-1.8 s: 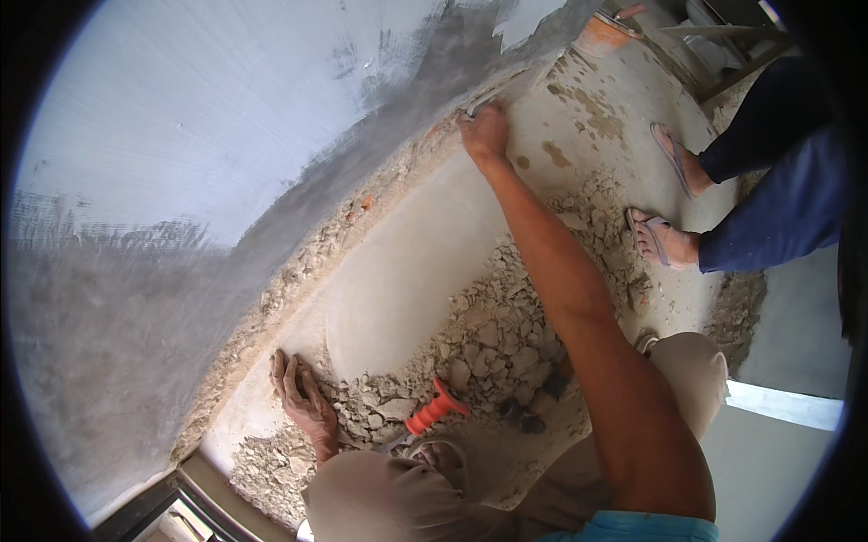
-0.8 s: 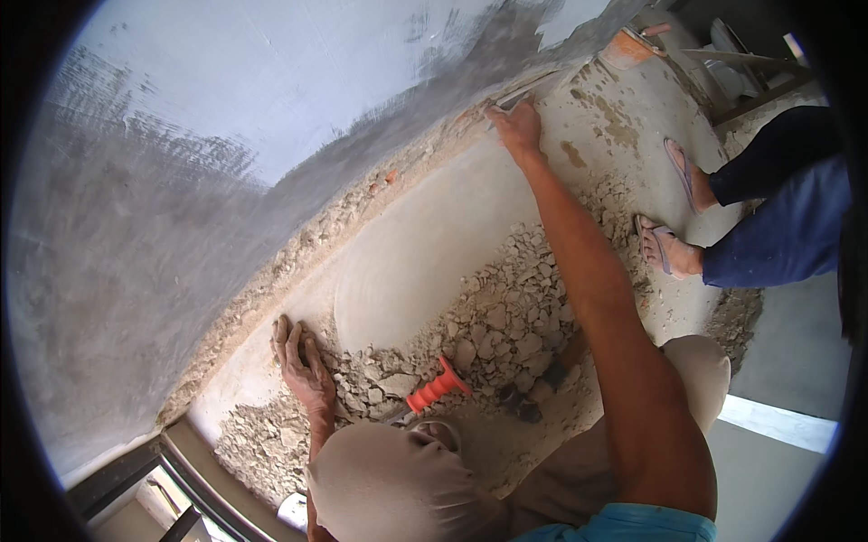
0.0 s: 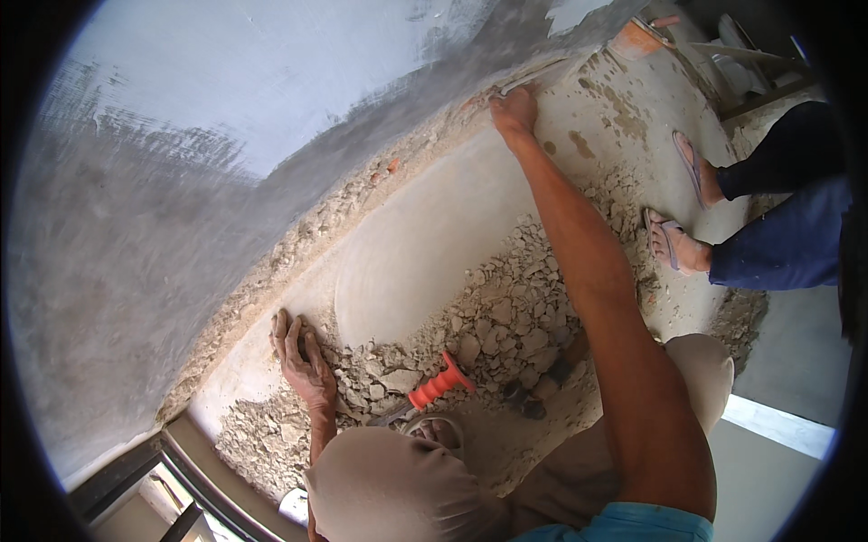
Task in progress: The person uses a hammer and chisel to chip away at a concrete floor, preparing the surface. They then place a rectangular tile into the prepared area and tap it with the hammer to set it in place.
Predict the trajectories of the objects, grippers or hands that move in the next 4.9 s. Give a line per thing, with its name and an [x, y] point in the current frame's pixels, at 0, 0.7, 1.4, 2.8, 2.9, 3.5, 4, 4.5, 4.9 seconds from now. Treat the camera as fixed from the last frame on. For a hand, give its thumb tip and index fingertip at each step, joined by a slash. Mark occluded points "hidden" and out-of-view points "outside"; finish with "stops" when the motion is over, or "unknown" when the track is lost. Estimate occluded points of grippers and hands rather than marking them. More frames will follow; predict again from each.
gray rectangular tile strip: [528, 77] [532, 92] [531, 101] [472, 134] [465, 134] [464, 124] [466, 121] [466, 125] [461, 128]
right hand: [492, 97]/[529, 88] [519, 82]/[523, 90] [514, 97]/[520, 100] [442, 142]/[449, 148] [434, 140]/[446, 145] [459, 118]/[457, 126] [466, 115]/[506, 112] [472, 110]/[517, 95] [463, 113]/[509, 96]

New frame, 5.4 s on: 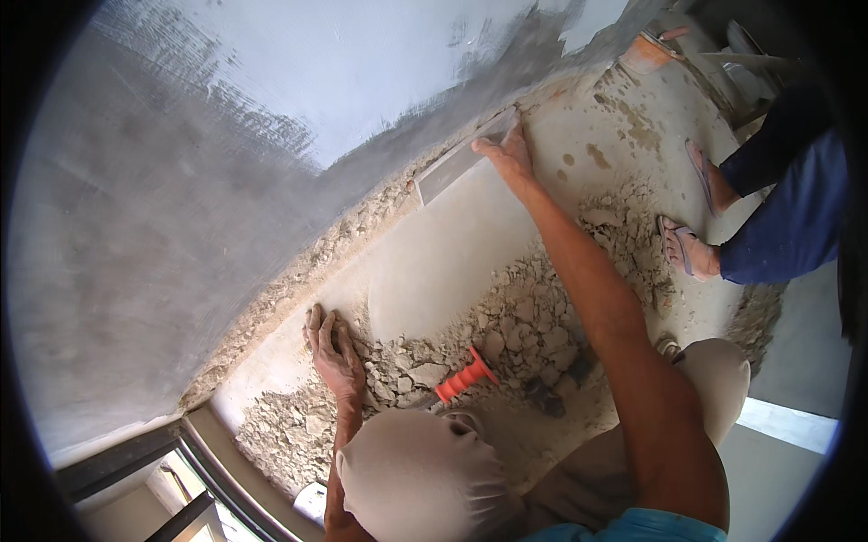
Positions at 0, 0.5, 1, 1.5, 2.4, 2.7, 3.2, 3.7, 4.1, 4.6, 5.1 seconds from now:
gray rectangular tile strip: [469, 154] [467, 156] [497, 148] [476, 152] [460, 164] [460, 164] [460, 164] [469, 153] stops
left hand: [340, 328]/[334, 315] [342, 327]/[335, 314] [350, 323]/[342, 308] [345, 324]/[339, 310] [349, 319]/[341, 305] [347, 322]/[338, 307] [415, 237]/[400, 218] [431, 188]/[414, 178] [428, 186]/[423, 176] stops
right hand: [473, 142]/[519, 114] [480, 141]/[517, 117] [465, 161]/[500, 148] [456, 163]/[492, 143] [532, 318]/[518, 314] [606, 305]/[593, 292] [621, 327]/[613, 315] [609, 340]/[605, 329] [608, 338]/[603, 330] [609, 343]/[602, 338] [604, 358]/[592, 350]

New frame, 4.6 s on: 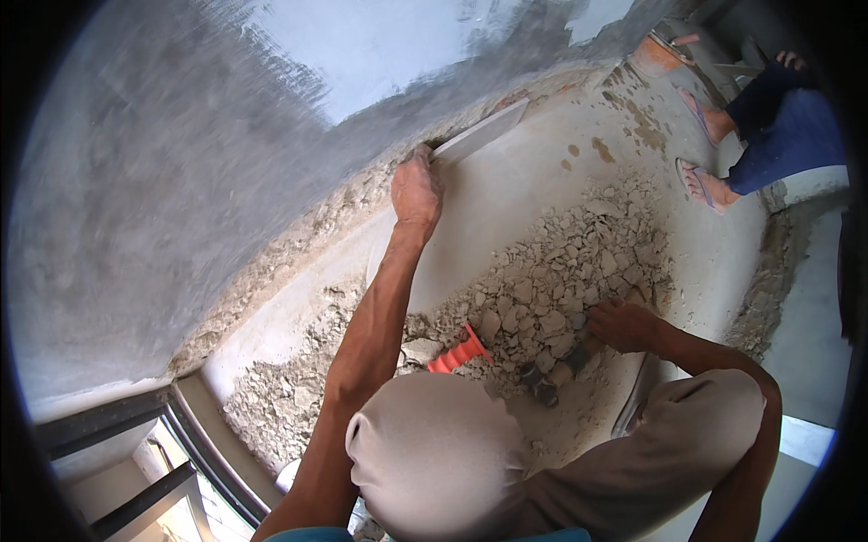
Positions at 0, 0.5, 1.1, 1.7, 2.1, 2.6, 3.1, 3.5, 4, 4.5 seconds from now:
gray rectangular tile strip: [479, 133] [480, 131] [477, 133] [474, 133] [474, 135] [476, 135] [409, 246] [370, 313] stops
ball-peen hammer with wooden handle: [576, 358] [576, 358] [576, 358] [579, 359] [599, 358] [614, 286] [608, 216] [559, 172] [534, 169] [519, 178]
left hand: [435, 164]/[430, 154] [435, 163]/[429, 156] [432, 168]/[422, 173] [434, 167]/[424, 171] [435, 168]/[423, 170] [441, 161]/[431, 157] [354, 244]/[360, 250] [326, 325]/[310, 323] [330, 333]/[317, 332] [336, 337]/[322, 337]
right hand: [606, 335]/[600, 330] [600, 350]/[588, 342] [595, 348]/[585, 340] [597, 348]/[589, 341] [618, 364]/[603, 352] [614, 311]/[606, 299] [608, 227]/[607, 202] [581, 180]/[568, 159] [557, 164]/[541, 153] [546, 165]/[532, 156]

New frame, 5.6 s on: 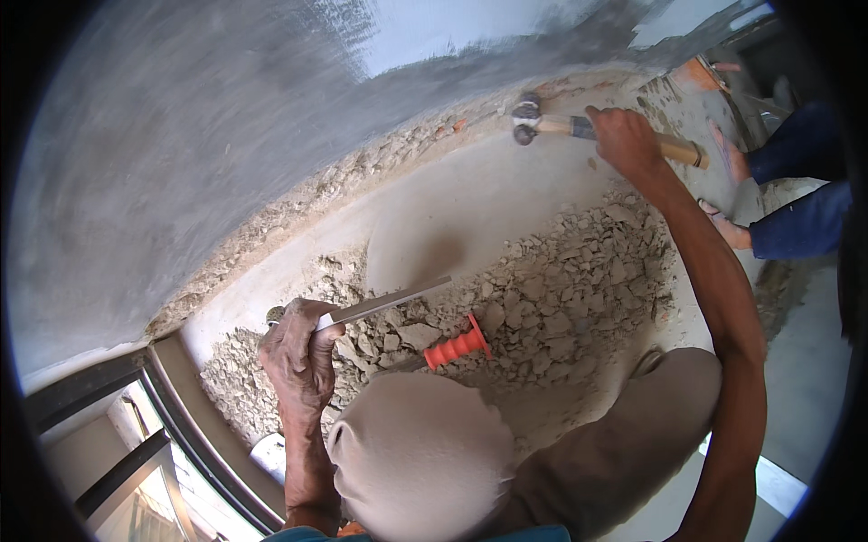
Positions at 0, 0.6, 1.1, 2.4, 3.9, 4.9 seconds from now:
ball-peen hammer with wooden handle: [586, 129] [584, 131] [589, 139] [584, 135] [583, 152] [581, 146]

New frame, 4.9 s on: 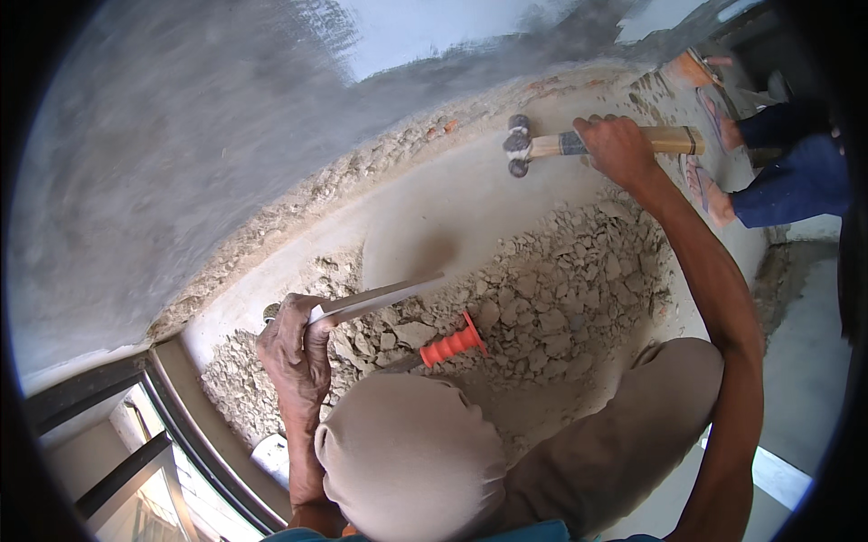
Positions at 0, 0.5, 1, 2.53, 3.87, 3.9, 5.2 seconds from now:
gray rectangular tile strip: [378, 298] [377, 299] [373, 307] [373, 323] [365, 337] [366, 339] [356, 334]
ball-peen hammer with wooden handle: [578, 142] [586, 158] [487, 176] [451, 195] [428, 178] [430, 186] [460, 178]
left hand: [338, 311]/[319, 306] [337, 314]/[318, 309] [341, 327]/[323, 323] [351, 353]/[330, 342] [350, 374]/[330, 361] [350, 374]/[330, 362] [333, 364]/[318, 357]
right hand: [593, 138]/[590, 132] [602, 157]/[597, 147] [509, 155]/[491, 146] [492, 179]/[467, 167] [473, 168]/[446, 153] [472, 172]/[443, 156] [497, 161]/[472, 148]

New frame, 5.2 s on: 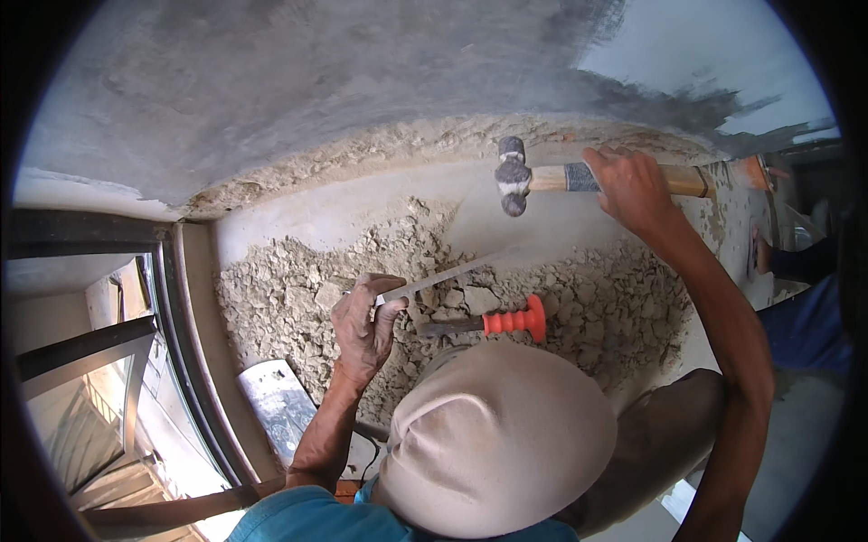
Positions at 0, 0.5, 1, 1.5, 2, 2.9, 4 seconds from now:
gray rectangular tile strip: [445, 275] [448, 276] [430, 242] [454, 164] [463, 141] stops
ball-peen hammer with wooden handle: [586, 178] [582, 185] [606, 223] [606, 243] stops
left hand: [408, 297]/[393, 286] [409, 300]/[394, 284] [368, 250]/[367, 251] [388, 164]/[390, 166] [404, 136]/[404, 144] [405, 133]/[392, 151] [401, 139]/[388, 159]
right hand: [606, 179]/[592, 160] [604, 185]/[589, 159] [625, 228]/[617, 214] [542, 189]/[541, 170] [528, 142]/[526, 145] [528, 131]/[530, 137] [520, 139]/[525, 134]

